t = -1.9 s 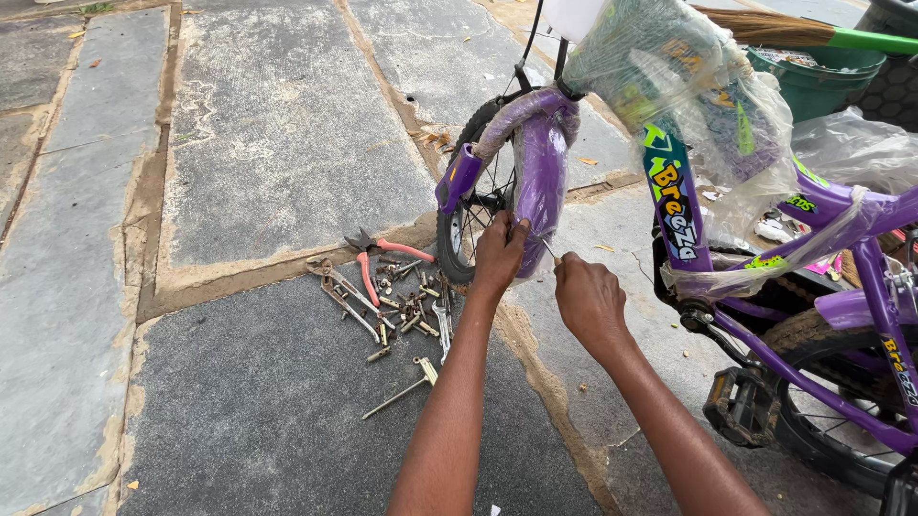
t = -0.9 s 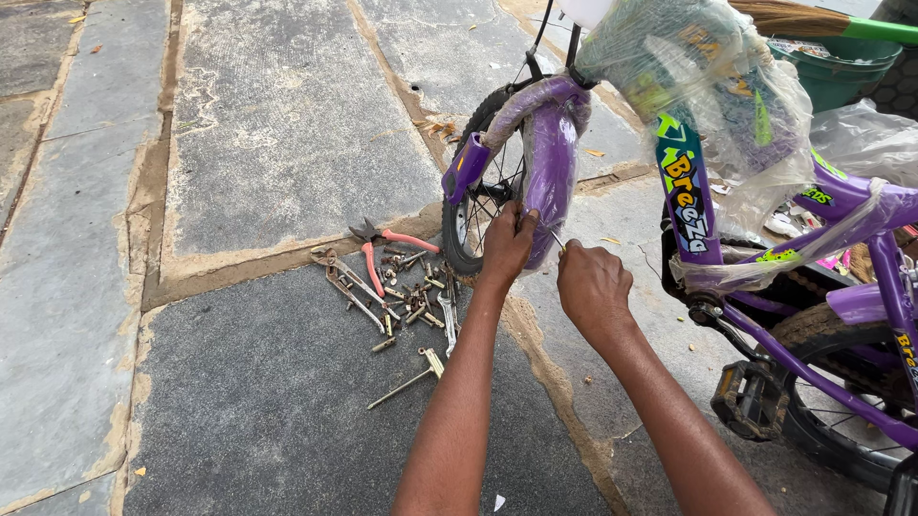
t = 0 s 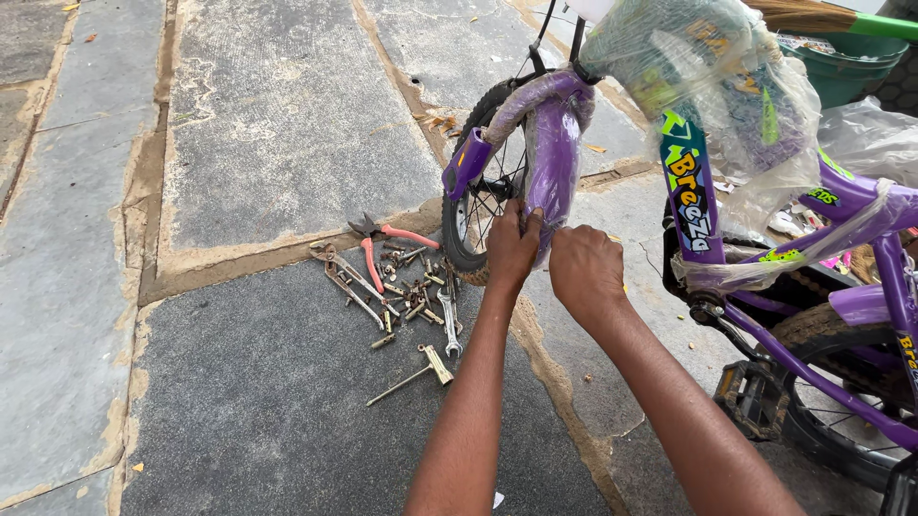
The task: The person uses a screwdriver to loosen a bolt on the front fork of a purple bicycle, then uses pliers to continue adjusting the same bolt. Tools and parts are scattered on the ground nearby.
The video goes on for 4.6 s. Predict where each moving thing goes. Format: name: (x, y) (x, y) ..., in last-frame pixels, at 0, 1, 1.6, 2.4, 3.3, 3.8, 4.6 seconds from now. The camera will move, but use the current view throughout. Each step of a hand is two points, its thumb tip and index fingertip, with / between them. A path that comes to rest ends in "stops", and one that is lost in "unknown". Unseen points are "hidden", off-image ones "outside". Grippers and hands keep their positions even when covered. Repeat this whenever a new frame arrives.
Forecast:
yellow-handled screwdriver: hidden (562, 238) (584, 262) (559, 235) (560, 243) (587, 260) (567, 253)
right hand: (570, 257)/(572, 256) (564, 251)/(572, 249) (566, 257)/(573, 249) (577, 260)/(579, 248) (562, 249)/(554, 261) (565, 253)/(572, 237) (554, 241)/(561, 247)

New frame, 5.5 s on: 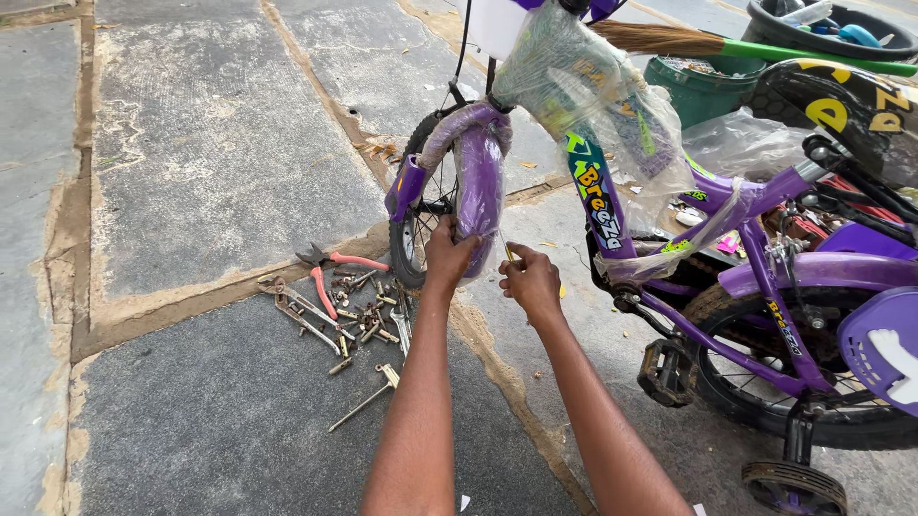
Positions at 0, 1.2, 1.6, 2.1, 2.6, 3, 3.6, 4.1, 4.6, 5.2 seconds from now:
yellow-handled screwdriver: (514, 261) (516, 268) (515, 264) (501, 252) (504, 250) (494, 249) (495, 251) (500, 256) (517, 267) (500, 251)
right hand: (510, 266)/(510, 244) (497, 267)/(497, 251) (500, 263)/(502, 263) (496, 254)/(499, 253) (498, 252)/(502, 255) (504, 257)/(508, 262) (496, 253)/(500, 248) (490, 249)/(493, 256) (500, 258)/(499, 256) (495, 252)/(501, 257)

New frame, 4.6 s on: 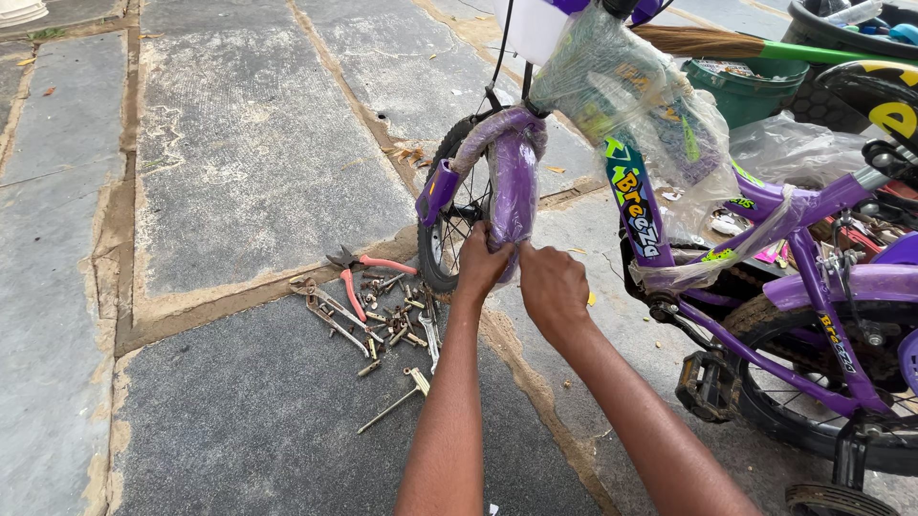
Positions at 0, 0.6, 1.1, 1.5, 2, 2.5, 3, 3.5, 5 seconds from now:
yellow-handled screwdriver: (554, 272) (534, 255) (526, 252) (529, 255) (534, 257) (527, 254) (531, 259) (525, 254) (443, 378)
left hand: (511, 247)/(494, 229) (509, 245)/(493, 226) (511, 247)/(494, 226) (511, 247)/(496, 226) (514, 254)/(490, 217) (509, 250)/(491, 220) (499, 241)/(496, 228) (499, 237)/(496, 230) (373, 308)/(366, 299)
right hand: (536, 263)/(535, 261) (530, 257)/(535, 262) (537, 255)/(536, 259) (528, 256)/(535, 256) (526, 253)/(530, 260) (528, 258)/(533, 253) (521, 255)/(524, 263) (529, 254)/(528, 252) (415, 291)/(412, 287)

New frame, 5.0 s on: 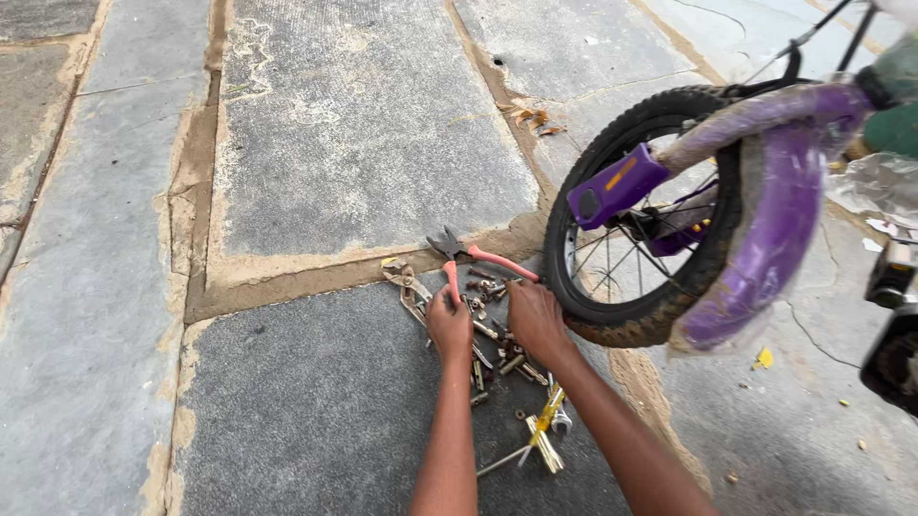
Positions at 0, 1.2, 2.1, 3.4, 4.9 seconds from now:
pink-handled pliers: (465, 264) (490, 294) (700, 319) (822, 242) (824, 225)
left hand: (459, 302)/(450, 289) (477, 318)/(466, 317) (652, 318)/(668, 333) (823, 235)/(797, 235) (824, 226)/(792, 239)
right hand: (519, 298)/(513, 291) (513, 300)/(506, 291) (788, 323)/(779, 312) (799, 255)/(777, 257) (808, 262)/(780, 246)

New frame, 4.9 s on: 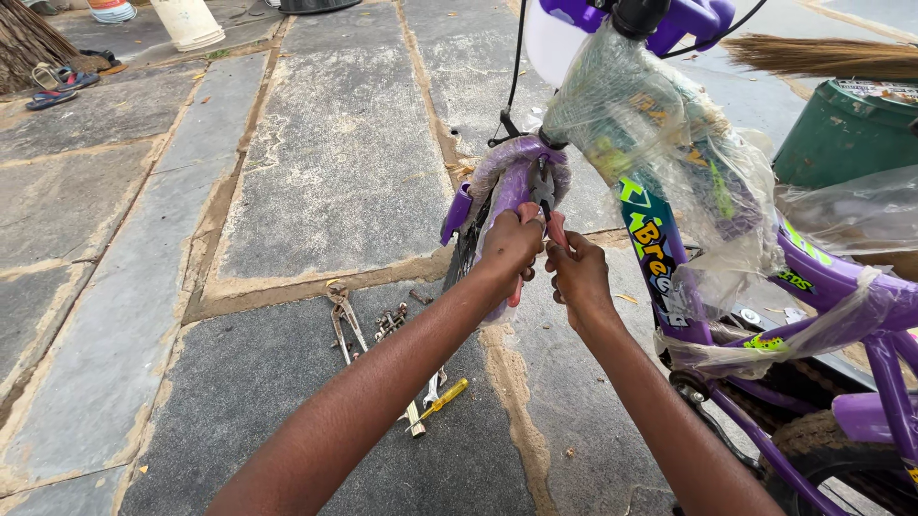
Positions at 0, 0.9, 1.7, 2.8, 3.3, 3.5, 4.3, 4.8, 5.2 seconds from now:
left hand: (539, 216)/(535, 228) (546, 220)/(548, 220) (536, 214)/(550, 223) (543, 214)/(564, 210) (549, 218)/(565, 218) (550, 225)/(568, 230) (555, 210)/(570, 209) (559, 213)/(582, 224) (565, 217)/(587, 225)
right hand: (550, 244)/(546, 237) (557, 229)/(563, 228) (504, 243)/(559, 214) (503, 292)/(558, 207) (503, 289)/(562, 214) (503, 289)/(564, 209) (508, 277)/(572, 202) (510, 282)/(571, 199) (519, 285)/(572, 237)

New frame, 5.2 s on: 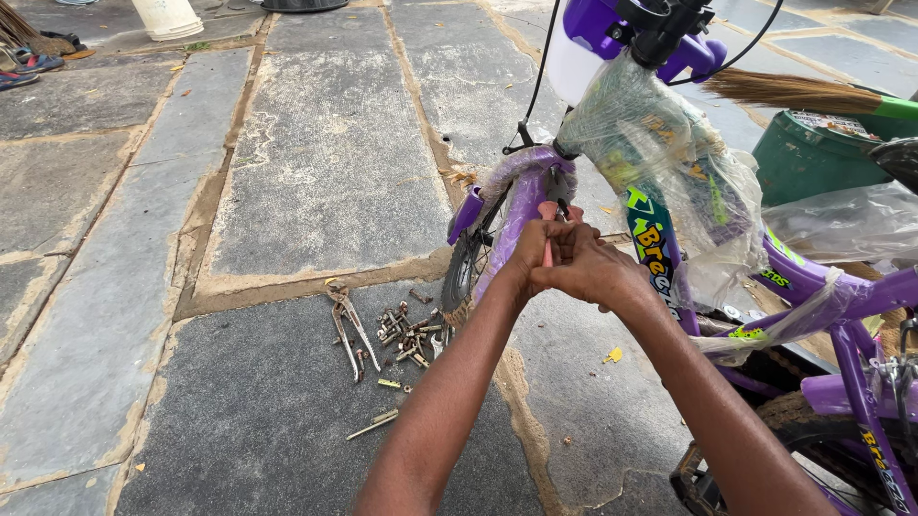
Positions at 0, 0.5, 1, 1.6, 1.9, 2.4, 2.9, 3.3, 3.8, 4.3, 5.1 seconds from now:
left hand: (570, 225)/(590, 233) (577, 231)/(594, 239) (576, 224)/(587, 232) (557, 202)/(574, 237) (566, 211)/(581, 229) (577, 225)/(586, 227) (574, 231)/(583, 229) (572, 225)/(585, 227) (575, 200)/(589, 236) (573, 221)/(593, 215) (578, 222)/(589, 235)
right hand: (537, 285)/(580, 243) (533, 286)/(579, 236) (539, 274)/(580, 236) (524, 263)/(578, 217) (525, 266)/(570, 227) (538, 269)/(558, 278) (538, 272)/(555, 281) (533, 266)/(557, 268) (528, 262)/(557, 249) (526, 261)/(552, 265) (529, 254)/(551, 268)

